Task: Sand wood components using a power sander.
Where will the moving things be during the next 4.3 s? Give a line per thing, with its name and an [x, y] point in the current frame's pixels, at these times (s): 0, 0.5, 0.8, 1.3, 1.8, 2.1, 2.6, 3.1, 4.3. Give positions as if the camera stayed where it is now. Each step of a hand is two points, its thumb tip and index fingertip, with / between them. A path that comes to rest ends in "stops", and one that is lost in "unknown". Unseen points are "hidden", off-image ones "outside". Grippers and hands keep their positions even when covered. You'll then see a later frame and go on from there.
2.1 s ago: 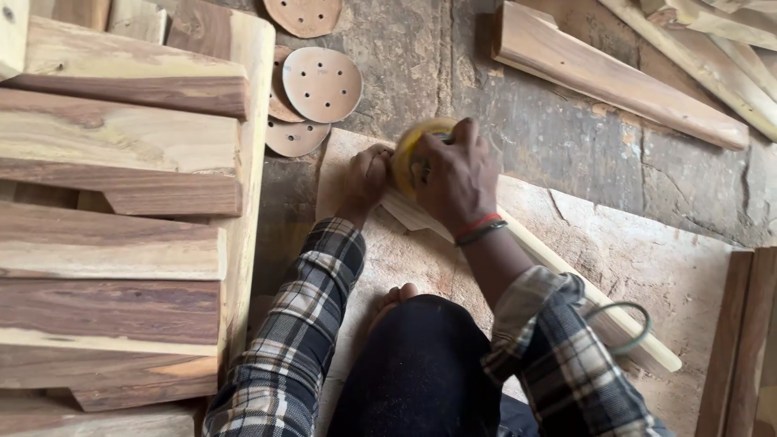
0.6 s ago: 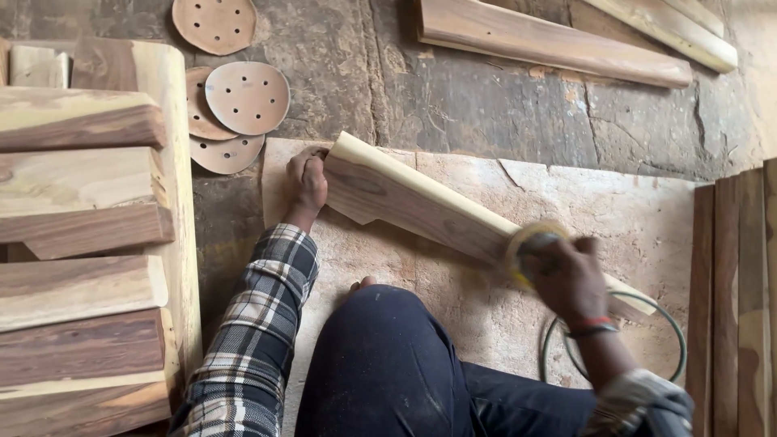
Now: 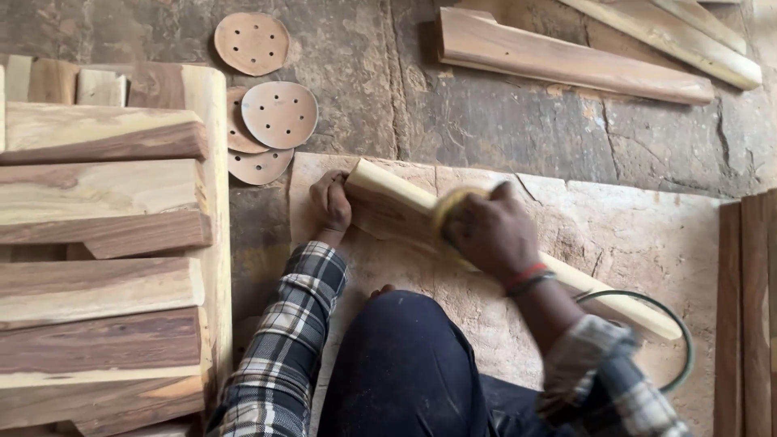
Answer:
yellow corded power sander: [464, 226] [427, 219] [548, 276] [505, 264] [364, 219] [489, 258] [621, 319] [422, 234] [492, 259]
tapered wooden plank with pale rounded edge: [510, 249] [518, 263] [496, 257] [486, 264] [509, 278] [500, 270] [497, 273] [505, 276] [525, 281]
left hand: [336, 177]/[348, 176] [335, 185]/[348, 183] [327, 186]/[336, 182] [328, 196]/[329, 188] [338, 201]/[329, 192] [326, 203]/[326, 192] [318, 187]/[321, 180] [318, 190]/[319, 180] [365, 176]/[355, 181]
right hand: [454, 224]/[468, 208] [423, 210]/[428, 195] [543, 266]/[556, 258] [498, 259]/[514, 246] [363, 198]/[371, 191] [478, 248]/[492, 238] [616, 296]/[622, 294] [417, 217]/[426, 208] [491, 244]/[494, 239]

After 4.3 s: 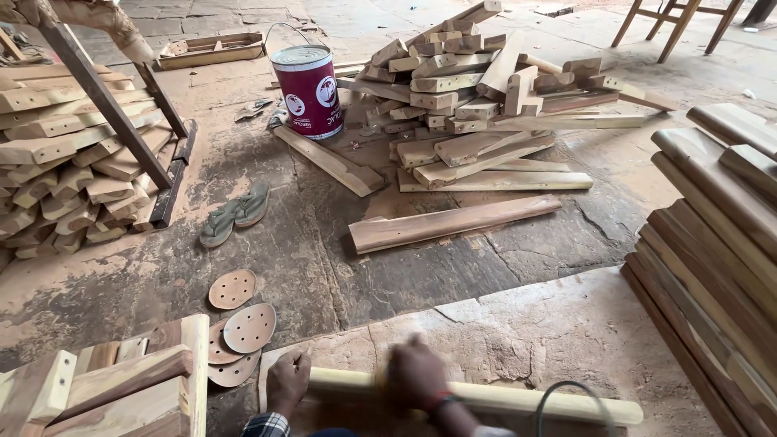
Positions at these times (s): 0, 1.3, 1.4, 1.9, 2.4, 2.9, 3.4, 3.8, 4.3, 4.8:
yellow corded power sander: [403, 381] [379, 381] [378, 379] [575, 402] [412, 384] [556, 398] [461, 392] [455, 384] [537, 392] [475, 382]
tapered wooden plank with pale rounded edge: [467, 398] [469, 402] [469, 401] [454, 398] [465, 400] [450, 399] [447, 402] [450, 394] [454, 397] [456, 400]
left hand: [308, 352]/[305, 360] [305, 353]/[305, 360] [305, 353]/[303, 360] [365, 404]/[347, 383] [349, 405]/[336, 380] [351, 405]/[342, 380] [350, 407]/[337, 382] [352, 403]/[343, 380] stops
right hand: [396, 370]/[400, 365] [381, 368]/[384, 355] [378, 370]/[381, 355] [561, 398]/[568, 371] [414, 374]/[418, 355] [546, 389]/[550, 368] [451, 380]/[458, 356] [453, 375]/[453, 352] [529, 378]/[530, 367] [458, 375]/[461, 375]

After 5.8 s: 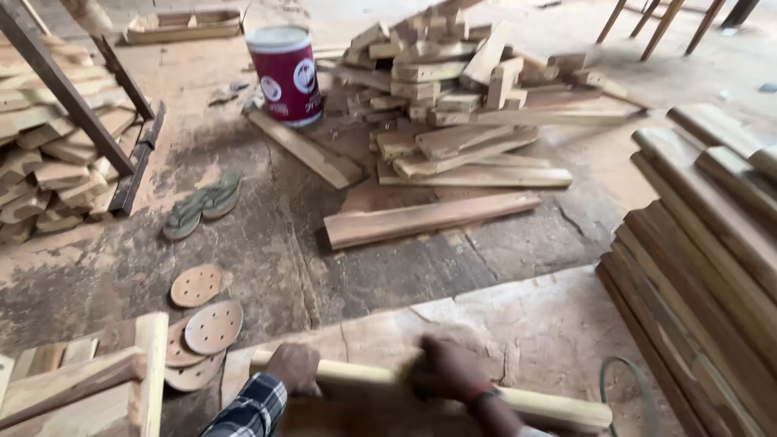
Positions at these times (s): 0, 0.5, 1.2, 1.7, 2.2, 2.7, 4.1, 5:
yellow corded power sander: [425, 375] [536, 381] [481, 368] [486, 364] [453, 357] [485, 359] [428, 377] [415, 380]
tapered wooden plank with pale rounded edge: [425, 393] [429, 391] [444, 374] [434, 376] [432, 373] [434, 372] [424, 394] [401, 398]
left hand: [323, 394]/[308, 371] [332, 391]/[310, 366] [342, 387]/[327, 348] [342, 378]/[330, 346] [346, 385]/[333, 345] [344, 392]/[333, 343] [319, 395]/[313, 376] [314, 392]/[315, 377]
right hand: [420, 379]/[423, 348] [529, 381]/[538, 356] [496, 357]/[485, 357] [483, 369]/[489, 340] [454, 378]/[455, 341] [487, 372]/[490, 352] [426, 370]/[427, 346] [414, 374]/[410, 350]

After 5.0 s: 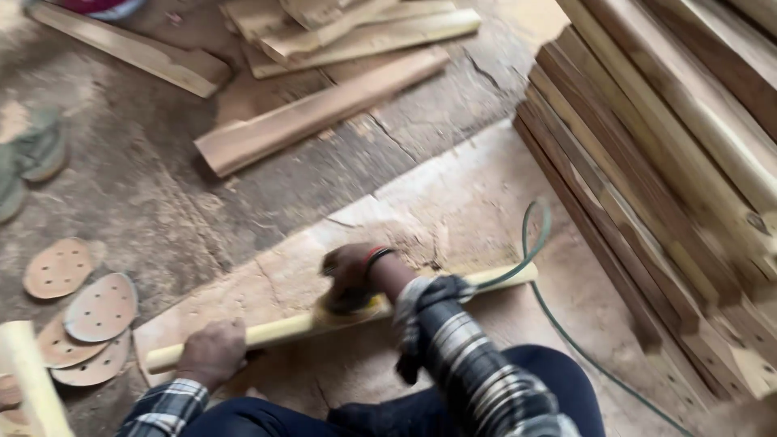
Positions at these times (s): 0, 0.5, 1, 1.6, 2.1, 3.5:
yellow corded power sander: [347, 299] [502, 263] [376, 289] [483, 261] [445, 272] [596, 372]
tapered wooden plank with pale rounded edge: [340, 317] [341, 315] [336, 303] [349, 293] [353, 291] [349, 318]
left hand: [243, 345]/[239, 330] [253, 352]/[241, 332] [272, 336]/[248, 309] [276, 332]/[264, 291] [270, 325]/[262, 291] [338, 338]/[335, 320]
right hand: [343, 295]/[336, 269] [484, 264]/[482, 240] [375, 306]/[368, 277] [479, 272]/[492, 245] [442, 287]/[443, 257] [570, 370]/[606, 335]

